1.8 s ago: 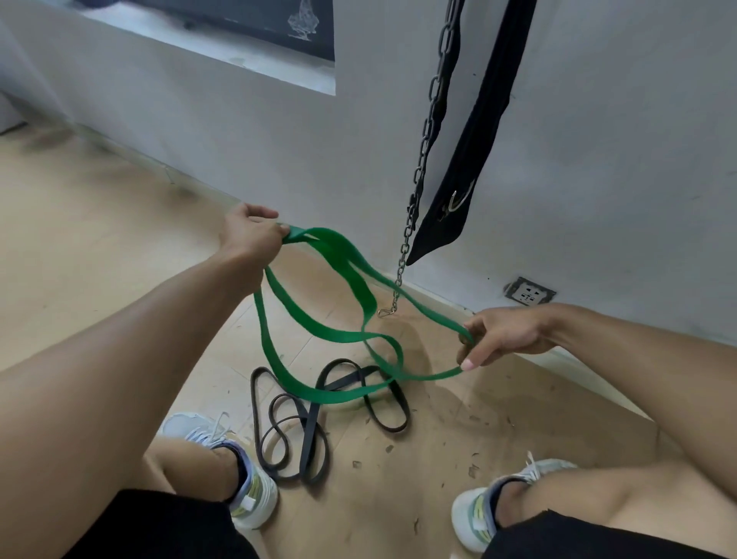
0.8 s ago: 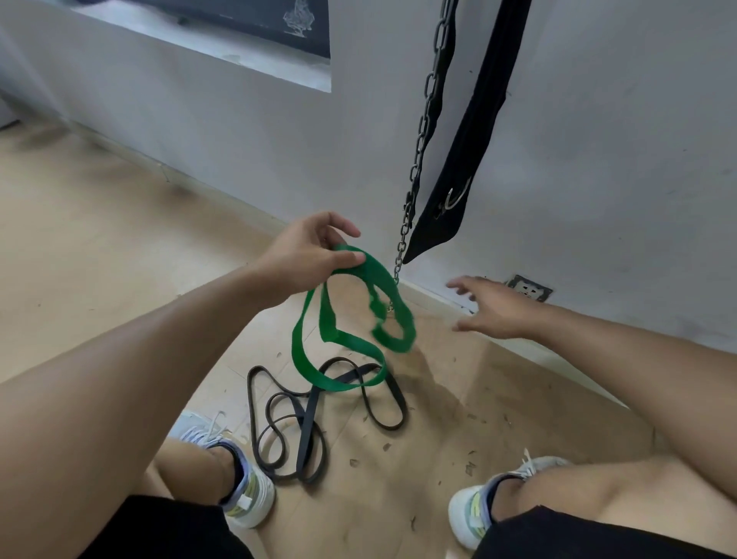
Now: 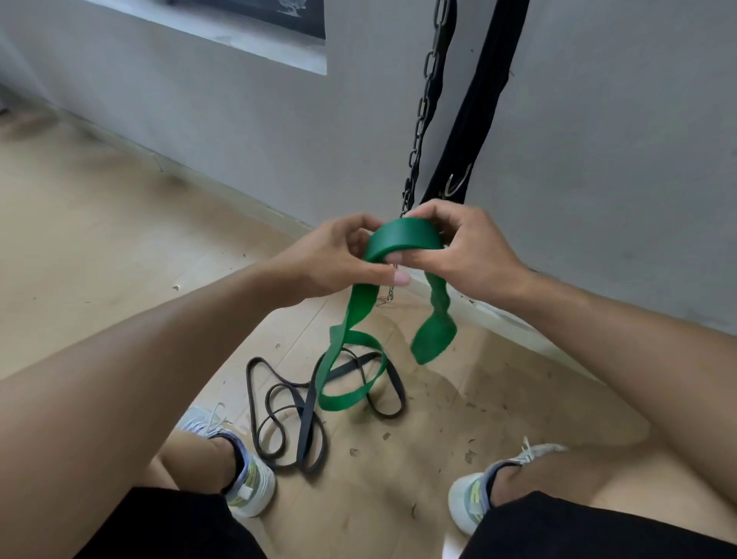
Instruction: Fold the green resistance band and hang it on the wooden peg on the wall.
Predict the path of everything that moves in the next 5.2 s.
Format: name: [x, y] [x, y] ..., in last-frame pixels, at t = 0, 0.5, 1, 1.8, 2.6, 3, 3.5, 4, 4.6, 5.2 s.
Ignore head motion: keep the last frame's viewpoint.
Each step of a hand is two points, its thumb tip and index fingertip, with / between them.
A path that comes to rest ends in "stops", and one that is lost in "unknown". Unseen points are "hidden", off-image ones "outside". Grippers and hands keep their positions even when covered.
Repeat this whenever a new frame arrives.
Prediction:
green resistance band: [397, 240] [415, 174] [395, 212] [397, 288] [396, 276] [387, 287] [396, 287] [383, 284] [376, 261] [394, 258]
left hand: [410, 283]/[395, 249] [370, 220]/[371, 201] [406, 233]/[384, 172] [420, 243]/[412, 179] [416, 237]/[409, 175] [418, 235]/[408, 176] [416, 238]/[407, 183] [418, 217]/[403, 169] [397, 182]/[384, 146] [294, 178]/[293, 160]
right hand: [387, 258]/[399, 231] [434, 192]/[456, 164] [435, 278]/[432, 245] [365, 313]/[360, 282] [354, 307]/[355, 254] [358, 311]/[363, 293] [365, 317]/[365, 286] [351, 314]/[363, 298] [322, 305]/[343, 287] [371, 278]/[389, 245]

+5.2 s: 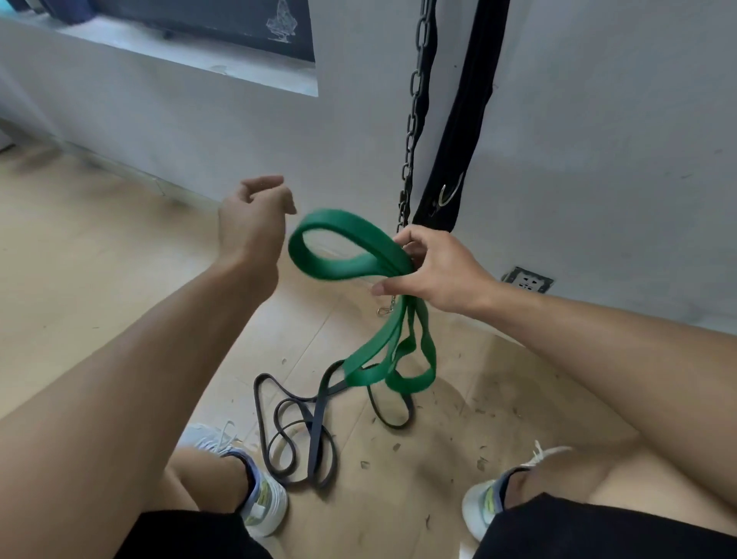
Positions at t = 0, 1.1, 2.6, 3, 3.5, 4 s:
green resistance band: [391, 271] [386, 276] [381, 297] [387, 296] [394, 266] [397, 275]
left hand: [290, 199]/[288, 182] [363, 249]/[361, 229] [381, 305]/[371, 284] [391, 303]/[386, 282] [394, 271]/[387, 252] [395, 278]/[388, 257]
right hand: [370, 292]/[386, 258] [373, 320]/[376, 289] [423, 301]/[413, 267] [410, 330]/[387, 271] [409, 306]/[408, 278] [421, 306]/[412, 287]

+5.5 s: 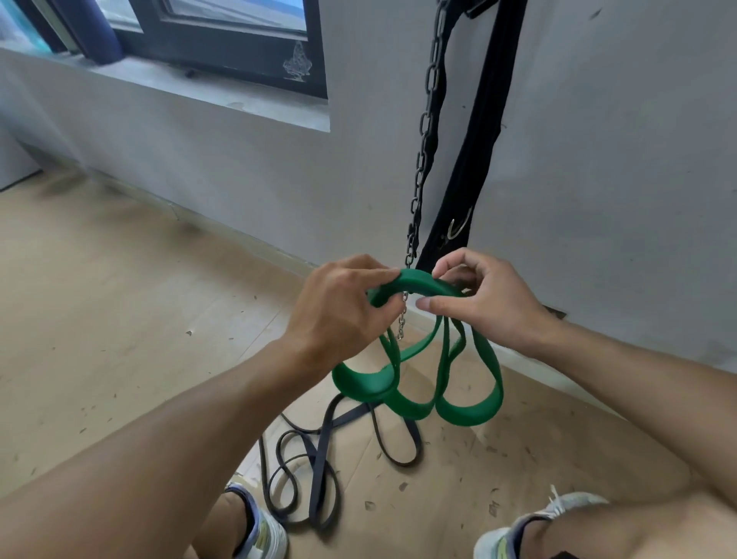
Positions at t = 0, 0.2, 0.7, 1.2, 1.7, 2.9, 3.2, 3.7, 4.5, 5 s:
green resistance band: [412, 288] [414, 294] [441, 278] [732, 23] hidden outside outside outside outside outside
left hand: [401, 289]/[398, 265] [403, 291]/[401, 269] [422, 288]/[427, 256] outside unknown
right hand: [417, 303]/[433, 279] [415, 313]/[432, 286] [462, 286]/[455, 255] outside unknown

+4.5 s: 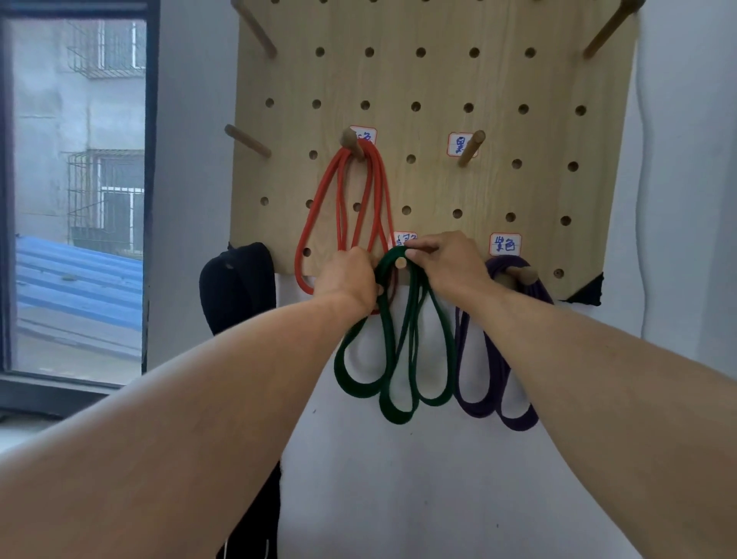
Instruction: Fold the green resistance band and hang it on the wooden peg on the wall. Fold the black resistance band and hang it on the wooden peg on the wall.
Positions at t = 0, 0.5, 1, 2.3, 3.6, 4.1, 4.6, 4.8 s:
left hand: [379, 282]/[378, 279] [367, 317]/[362, 270] outside/[244, 529] outside outside outside outside outside
right hand: [409, 250]/[405, 242] [427, 252]/[412, 249] [279, 500]/[270, 485] outside outside outside outside outside

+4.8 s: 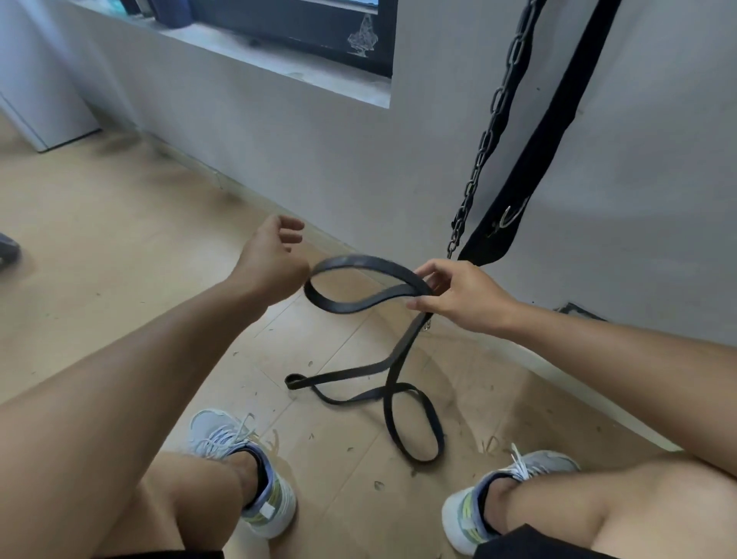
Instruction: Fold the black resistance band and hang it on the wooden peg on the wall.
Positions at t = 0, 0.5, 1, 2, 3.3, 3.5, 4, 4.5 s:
black resistance band: [397, 352] [373, 353] [402, 336] [405, 287] [398, 272] [412, 262] [393, 264] [395, 254]
left hand: [303, 268]/[305, 229] [396, 320]/[372, 314] [399, 263]/[393, 262] [410, 301]/[388, 289] [421, 278]/[401, 283] [407, 250]/[391, 260] [419, 267]/[399, 287] [418, 252]/[391, 281]
right hand: [403, 303]/[407, 284] [388, 312]/[394, 284] [389, 316]/[394, 306] [398, 299]/[384, 284] [387, 325]/[399, 300] [397, 323]/[406, 316] [385, 308]/[395, 297] [393, 313]/[399, 299]

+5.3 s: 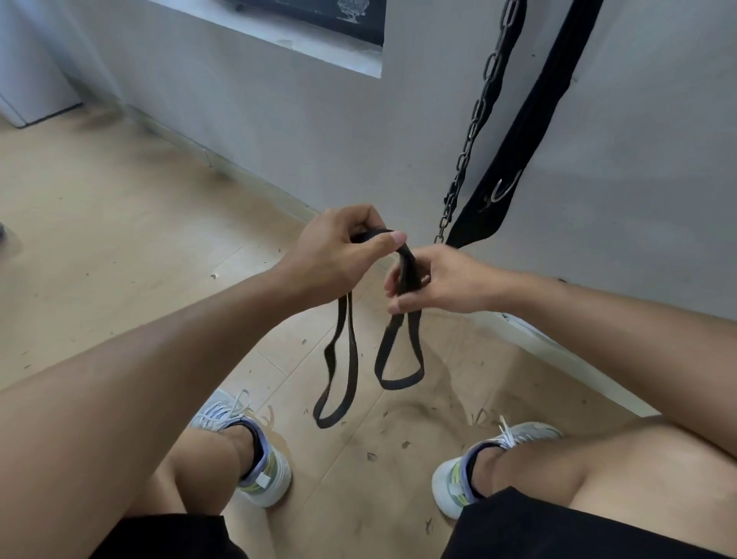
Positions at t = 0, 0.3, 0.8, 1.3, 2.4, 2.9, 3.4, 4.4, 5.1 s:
black resistance band: [386, 236] [380, 256] [367, 248] [380, 229] [358, 241] [336, 259] [349, 260] [385, 230] [383, 189]
left hand: [403, 230]/[381, 249] [368, 231]/[356, 242] [316, 205]/[311, 214] [365, 211]/[349, 251] [335, 209]/[321, 229] [311, 232]/[296, 248] [331, 235]/[320, 253] [407, 231]/[376, 243] [382, 226]/[353, 225]
right hand: [386, 307]/[386, 292] [404, 329]/[415, 318] [421, 305]/[427, 310] [422, 223]/[407, 215] [434, 325]/[442, 328] [473, 314]/[464, 302] [488, 305]/[482, 309] [377, 258]/[379, 244] [432, 191]/[433, 194]

